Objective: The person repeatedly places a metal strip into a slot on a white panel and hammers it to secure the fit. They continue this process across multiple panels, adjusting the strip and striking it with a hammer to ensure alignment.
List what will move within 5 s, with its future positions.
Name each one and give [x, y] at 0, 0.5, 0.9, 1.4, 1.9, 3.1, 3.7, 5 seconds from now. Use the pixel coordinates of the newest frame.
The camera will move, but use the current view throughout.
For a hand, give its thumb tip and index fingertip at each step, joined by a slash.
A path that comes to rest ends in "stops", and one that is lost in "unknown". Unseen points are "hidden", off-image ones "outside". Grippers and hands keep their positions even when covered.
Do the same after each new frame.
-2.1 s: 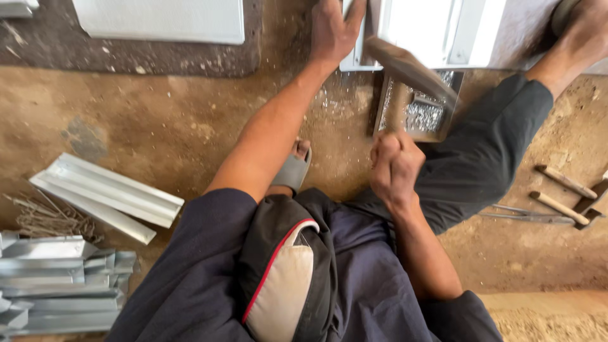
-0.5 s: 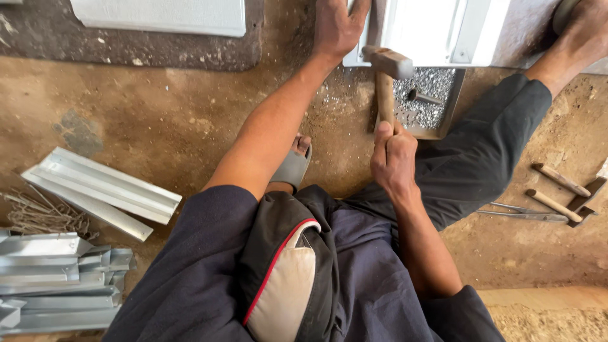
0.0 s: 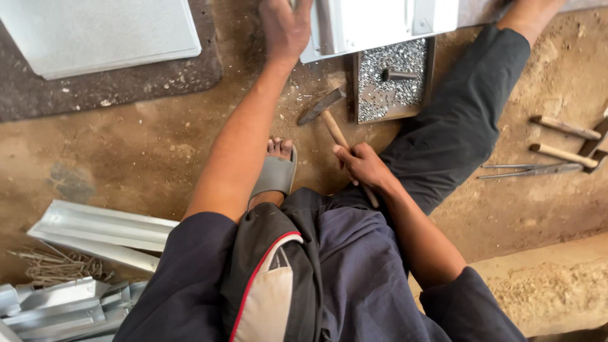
wooden-handled hammer: [337, 135] [340, 134] [340, 134] [340, 134] [340, 134] [340, 134] [335, 126] [385, 8]
metal panel with riveted channel strips: [380, 21] outside outside outside outside outside outside outside
right hand: [339, 145]/[345, 162] [371, 102]/[375, 106] [378, 93]/[384, 95] [359, 97]/[359, 92] outside [366, 52]/[373, 75] [324, 149]/[336, 148] [386, 48]/[384, 81]

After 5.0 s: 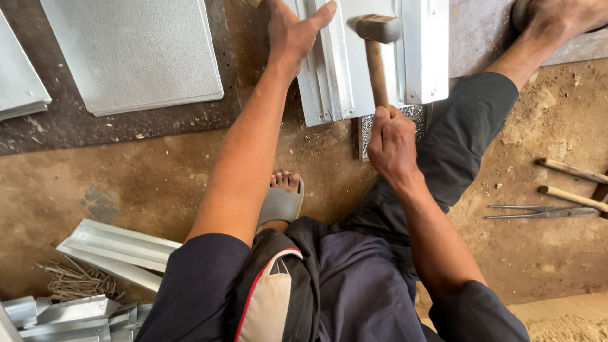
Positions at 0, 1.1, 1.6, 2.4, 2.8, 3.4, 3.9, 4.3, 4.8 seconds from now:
wooden-handled hammer: [377, 71] [396, 53] [391, 116] [343, 177] stops
metal panel with riveted channel strips: [366, 48] [369, 39] [364, 46] [355, 65] [375, 48] [339, 46] [328, 48] [331, 58] [338, 62]
left hand: [334, 10]/outside [338, 6]/outside [336, 4]/outside [336, 102]/[331, 60] [350, 83]/[359, 68] [343, 93]/[341, 68] [320, 88]/[327, 89] [320, 96]/[325, 95] [307, 84]/[324, 90]
right hand: [379, 103]/[380, 130] [398, 107]/[393, 124] [386, 149]/[381, 171] [369, 146]/[368, 141] [374, 142]/[375, 140] [373, 138]/[375, 141] [351, 121]/[352, 118] [343, 117]/[344, 112] [345, 103]/[342, 104]

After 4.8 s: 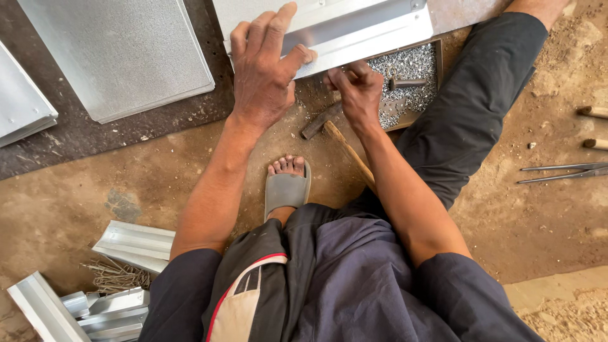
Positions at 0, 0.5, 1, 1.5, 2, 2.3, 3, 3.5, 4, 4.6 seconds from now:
wooden-handled hammer: [348, 150] [350, 148] [358, 99] [364, 102] [362, 96] [408, 107] [361, 109] [351, 155] stops
metal panel with riveted channel strips: [318, 21] [314, 32] [316, 30] [318, 32] [315, 28] [316, 25] [314, 23] [312, 17] [264, 22] [270, 36]
left hand: [288, 53]/[308, 57] [301, 66]/[313, 68] [301, 67]/[313, 70] [304, 68]/[313, 70] [305, 72]/[310, 74] [307, 69]/[311, 73] [306, 74]/[309, 75] [299, 67]/[299, 39] [356, 38]/[324, 5] [326, 60]/[335, 39]
right hand: [338, 69]/[335, 71] [356, 175]/[364, 178] [368, 127]/[374, 148] [368, 124]/[369, 138] [366, 125]/[367, 151] [391, 148]/[379, 159] [361, 133]/[370, 148] [365, 126]/[375, 123] [372, 106]/[374, 111] [352, 96]/[353, 93]

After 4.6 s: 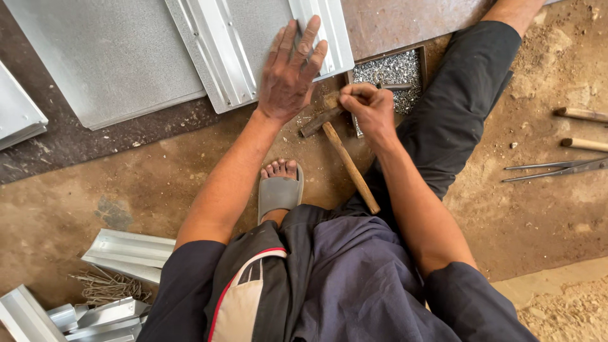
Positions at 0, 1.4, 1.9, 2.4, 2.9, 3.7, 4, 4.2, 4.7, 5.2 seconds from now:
wooden-handled hammer: [344, 156] [344, 156] [360, 140] [373, 107] [376, 101] [394, 118] [342, 156] stops
metal panel with riveted channel strips: [261, 40] [260, 47] [264, 61] [266, 62] [263, 56] [268, 63] [268, 68] [268, 66] [279, 54] [280, 51]
left hand: [316, 63]/[324, 41] [311, 64]/[324, 45] [324, 82]/[319, 48] [323, 81]/[319, 51] [322, 83]/[320, 51] [325, 86]/[322, 54] [322, 90]/[323, 54] [299, 76]/[321, 53] [318, 79]/[318, 57] [288, 72]/[317, 47]
right hand: [343, 98]/[344, 95] [348, 73]/[347, 69] [360, 161]/[360, 170] [372, 134]/[372, 151] [389, 138]/[374, 156] [387, 146]/[384, 170] [339, 155]/[352, 149] [365, 127]/[374, 127] [359, 122]/[358, 122] [370, 113]/[369, 113]

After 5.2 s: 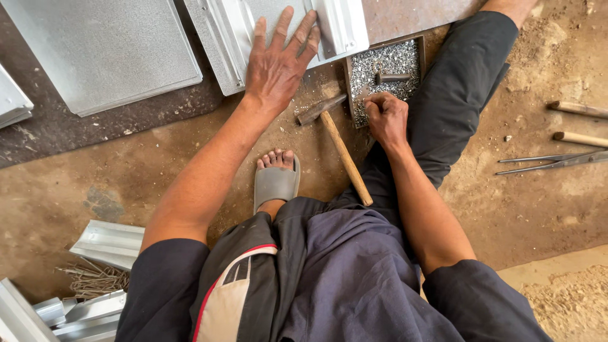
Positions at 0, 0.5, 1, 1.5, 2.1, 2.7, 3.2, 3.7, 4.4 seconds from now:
wooden-handled hammer: [340, 147] [340, 147] [340, 147] [340, 147] [340, 143] [352, 89] [349, 84] [367, 100] [343, 89]
left hand: [286, 56]/[316, 29] [283, 57]/[317, 28] [276, 53]/[316, 16] [281, 55]/[316, 27] stops
right hand: [369, 101]/[367, 100] [329, 77]/[329, 70] [326, 57]/[321, 54] [348, 50]/[351, 72] [332, 154]/[344, 153] [357, 117]/[359, 132] [356, 115]/[359, 135] [367, 126]/[362, 142] [348, 122]/[352, 132]

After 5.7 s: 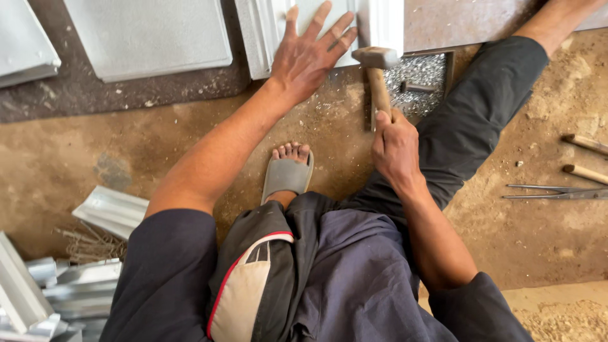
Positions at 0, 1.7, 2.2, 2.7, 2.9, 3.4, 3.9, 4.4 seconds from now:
wooden-handled hammer: [380, 92] [354, 130] stops
metal panel with riveted channel strips: [320, 28] [13, 61] outside outside outside stops
flat silver metal sheet: [150, 34] [150, 34] [150, 34] [150, 34] [150, 34] [149, 19] outside [361, 17]
left hand: [321, 55]/[355, 31] [7, 62]/outside unknown
right hand: [379, 113]/[380, 128] [365, 127]/[360, 130] [363, 126]/[359, 130] [369, 132]/[365, 136] [366, 130]/[365, 132] [371, 139]/[371, 137] [367, 134]/[369, 133] [364, 122]/[367, 122]

